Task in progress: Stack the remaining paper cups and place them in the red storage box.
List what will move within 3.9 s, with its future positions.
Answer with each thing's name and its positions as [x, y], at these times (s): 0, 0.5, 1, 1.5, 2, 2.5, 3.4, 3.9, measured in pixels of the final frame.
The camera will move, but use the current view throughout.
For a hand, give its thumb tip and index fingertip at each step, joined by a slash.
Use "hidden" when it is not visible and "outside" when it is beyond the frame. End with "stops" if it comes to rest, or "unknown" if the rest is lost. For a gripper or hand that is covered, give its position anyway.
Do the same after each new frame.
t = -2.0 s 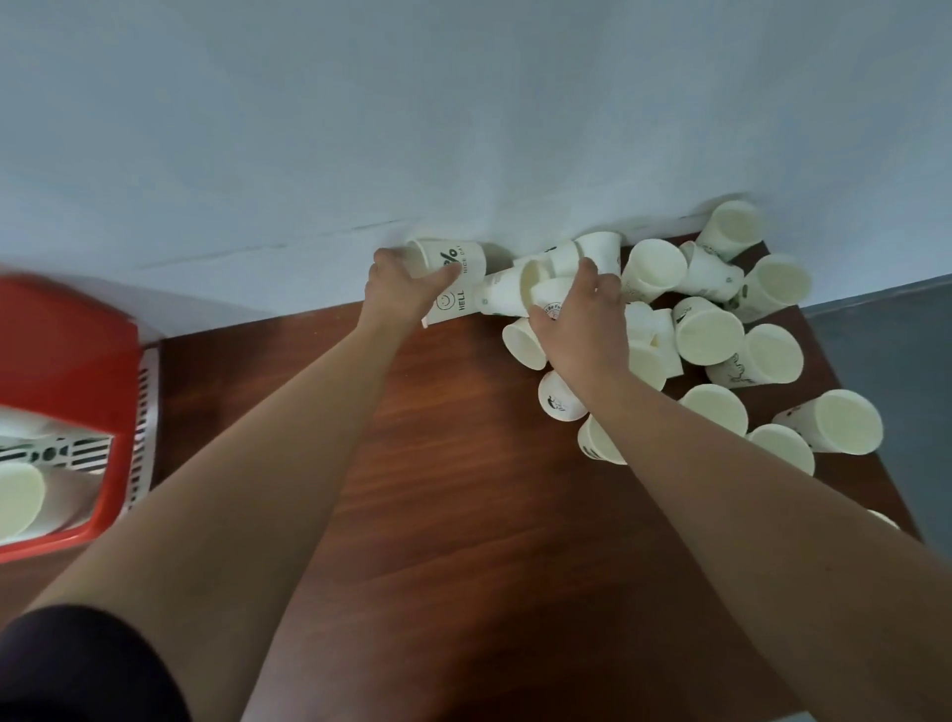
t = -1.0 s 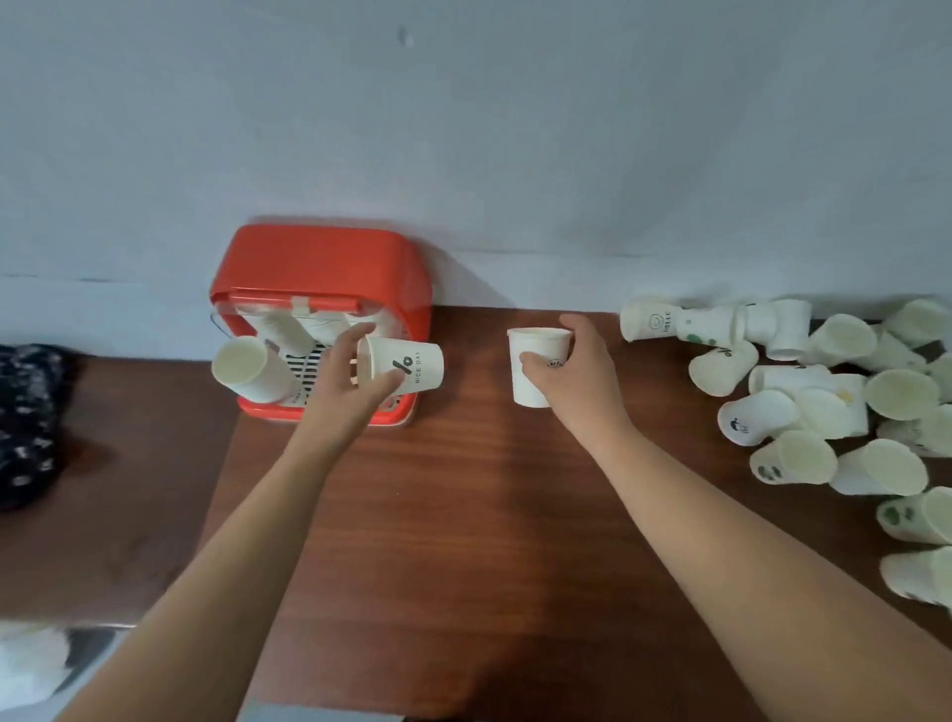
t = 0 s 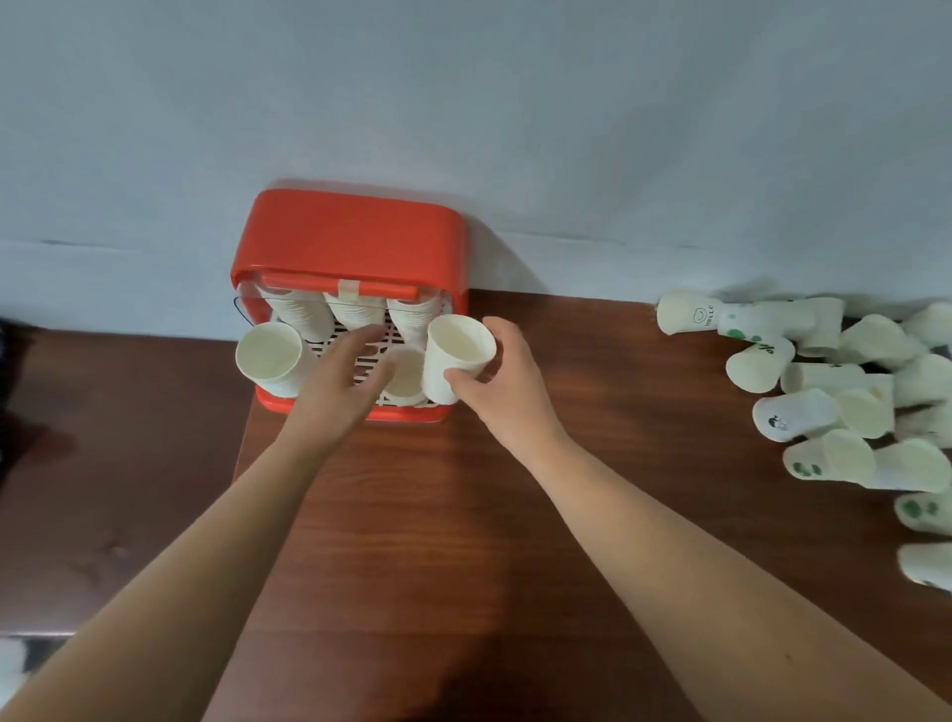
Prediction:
white paper cup with dark print: [455, 357] [411, 356] [406, 372] stops
white paper cup with green marks: [829, 457] [829, 457] [829, 457] [829, 457] [829, 457] [845, 465] [835, 500] [569, 458]
white paper cup with green print: [927, 564] [927, 564] [927, 564] [927, 564] [927, 564] [891, 546] [861, 531] [696, 436]
left hand: [395, 354]/[385, 324] [388, 356]/[386, 329] [381, 389]/[370, 356] [604, 480]/[587, 452] [940, 513]/[911, 467] [852, 487]/[867, 431] [850, 520]/[839, 461] [587, 479]/[546, 417]
right hand: [449, 374]/[478, 321] [399, 377]/[419, 328] [427, 401]/[453, 353] [762, 490]/[769, 457] outside outside [930, 573]/[941, 514] [737, 488]/[746, 414]

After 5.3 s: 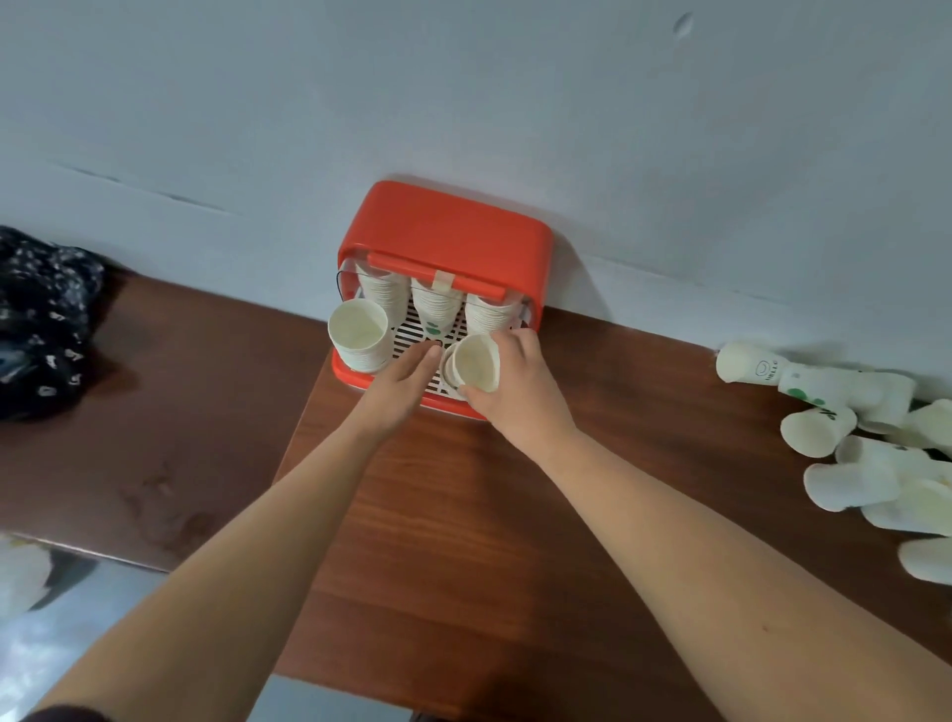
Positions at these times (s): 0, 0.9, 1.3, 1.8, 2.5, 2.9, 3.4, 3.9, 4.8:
white paper cup with green leaves: outside outside outside outside outside outside [594, 396] [470, 351] hidden
white paper cup with small dark print: outside outside outside outside outside outside [783, 461] [620, 397] [466, 361]
left hand: [440, 348]/[440, 341] [493, 451]/[484, 439] [822, 577]/[802, 558] outside outside outside [626, 424]/[596, 363] [488, 366]/[458, 319] [452, 348]/[455, 334]
right hand: [462, 388]/[488, 339] [638, 504]/[659, 471] outside outside outside outside [791, 498]/[814, 443] [609, 421]/[643, 369] [459, 385]/[477, 326]

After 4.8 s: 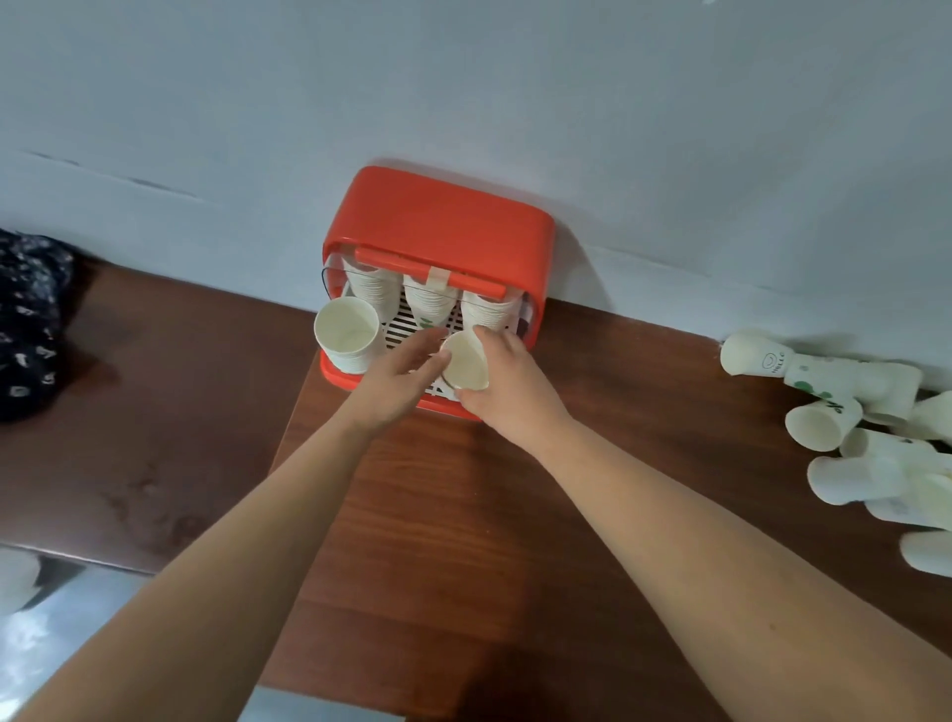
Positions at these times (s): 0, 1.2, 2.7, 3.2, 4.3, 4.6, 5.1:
white paper cup with cartoon face: [855, 479] [855, 479] [894, 455] [630, 420] [467, 370] hidden hidden
white paper cup: [928, 552] [928, 552] [931, 493] [673, 406] [514, 323] [474, 358] [453, 355]
left hand: [449, 351]/[452, 334] [779, 465]/[768, 453] [922, 476]/[880, 442] [670, 406]/[613, 367] [457, 397]/[453, 322] [450, 346]/[449, 334] [375, 370]/[305, 322]
right hand: [457, 389]/[475, 325] outside outside [698, 437]/[703, 377] [515, 352]/[540, 296] [469, 386]/[486, 326] [441, 391]/[467, 322]

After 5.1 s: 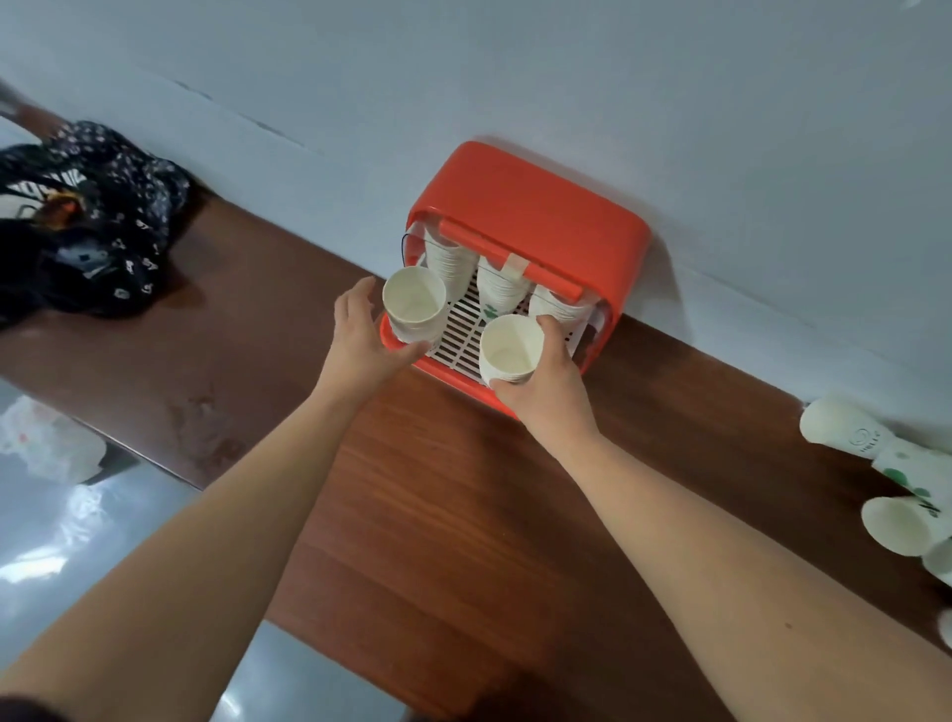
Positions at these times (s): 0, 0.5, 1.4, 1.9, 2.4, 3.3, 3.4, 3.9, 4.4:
white paper cup: [512, 348] [469, 318] stops
white paper cup with faint lettering: outside outside outside outside outside [937, 559] [870, 527] [640, 414] [622, 396]
white paper cup with green leaves: [915, 469] [915, 469] [915, 469] [915, 469] [921, 470] [739, 490] [667, 473] [515, 368] [530, 376]
left hand: [431, 345]/[376, 283] [425, 338]/[395, 284] [636, 510]/[614, 470] outside [929, 529]/outside [799, 550]/[784, 473] [716, 531]/[698, 456] [547, 402]/[518, 335] [547, 411]/[526, 351]
right hand: [491, 381]/[534, 318] [445, 347]/[490, 296] [788, 562]/[808, 523] outside outside outside [909, 573]/outside [646, 442]/[688, 385] [622, 414]/[662, 368]

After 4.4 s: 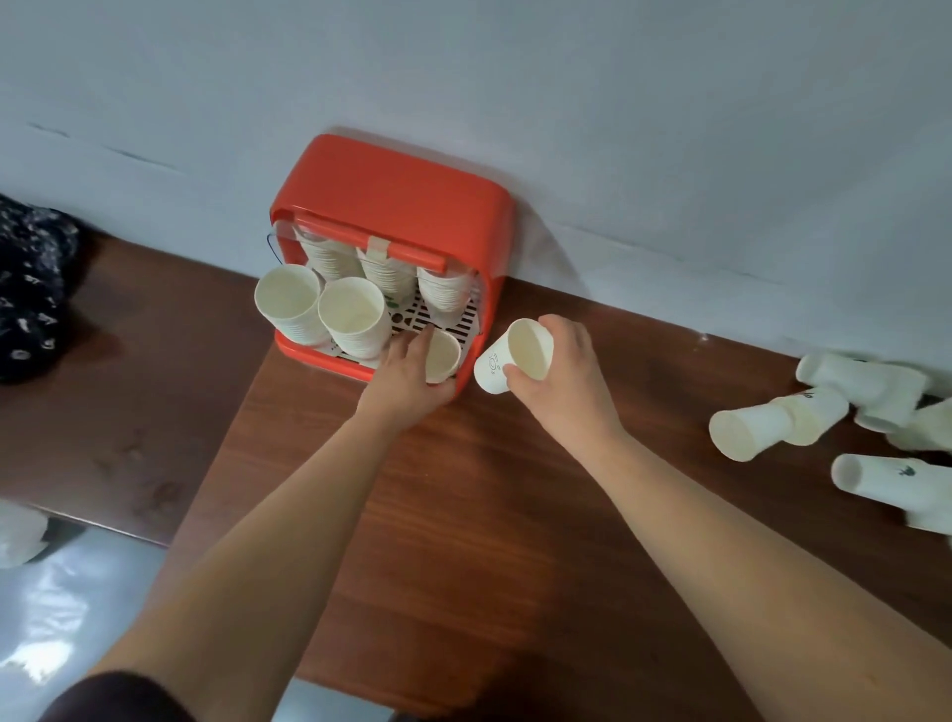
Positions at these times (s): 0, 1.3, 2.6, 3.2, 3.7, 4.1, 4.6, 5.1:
white paper cup with faint lettering: [513, 356] [434, 352] [452, 361] [452, 361] hidden hidden hidden hidden
white paper cup with HELLO smiley: [748, 430] [748, 430] [747, 364] [442, 352] [443, 354] [434, 367] hidden hidden
white paper cup with black lettering: [811, 414] [811, 414] [780, 402] [564, 350] [514, 325] [451, 324] [433, 356] [433, 356]
left hand: [452, 385]/[424, 331] [417, 369]/[409, 334] [727, 382]/[707, 339] [459, 368]/[405, 317] [460, 382]/[425, 321] [428, 334]/[425, 302] [412, 367]/[412, 333] [460, 457]/[453, 436]
right hand: [508, 372]/[538, 321] [442, 379]/[464, 332] [787, 430]/[811, 382] [558, 372]/[586, 316] [501, 338]/[536, 293] [434, 348]/[466, 300] [432, 376]/[442, 324] [574, 427]/[590, 403]

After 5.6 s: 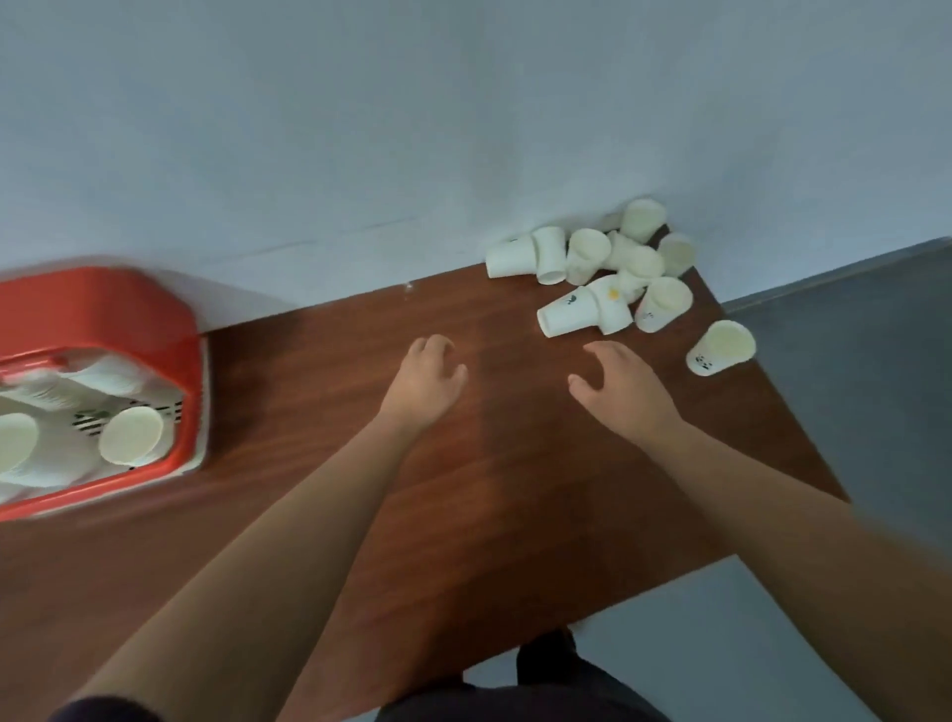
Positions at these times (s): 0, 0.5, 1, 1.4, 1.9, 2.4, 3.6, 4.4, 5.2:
white paper cup with thin script: [663, 304] [663, 304] [668, 308] [604, 300] [194, 419] [98, 435] hidden hidden hidden
white paper cup with black characters: [721, 348] [725, 344] [699, 346] [672, 329] [364, 364] [180, 394] [88, 429] [78, 432] [138, 415]
left hand: [463, 363]/[452, 344] [662, 320]/[649, 272] [672, 329]/[659, 284] [621, 322]/[598, 272] [222, 442]/[145, 397] [115, 457]/[53, 406] [99, 442]/[99, 414] [107, 443]/[99, 426] [435, 321]/[420, 307]
right hand: [571, 376]/[588, 347] [719, 349]/[767, 308] [696, 355]/[724, 316] [669, 341]/[693, 295] [358, 393]/[364, 319] [176, 419]/[187, 349] [119, 450]/[122, 399] [126, 452]/[129, 402] [521, 313]/[529, 282]

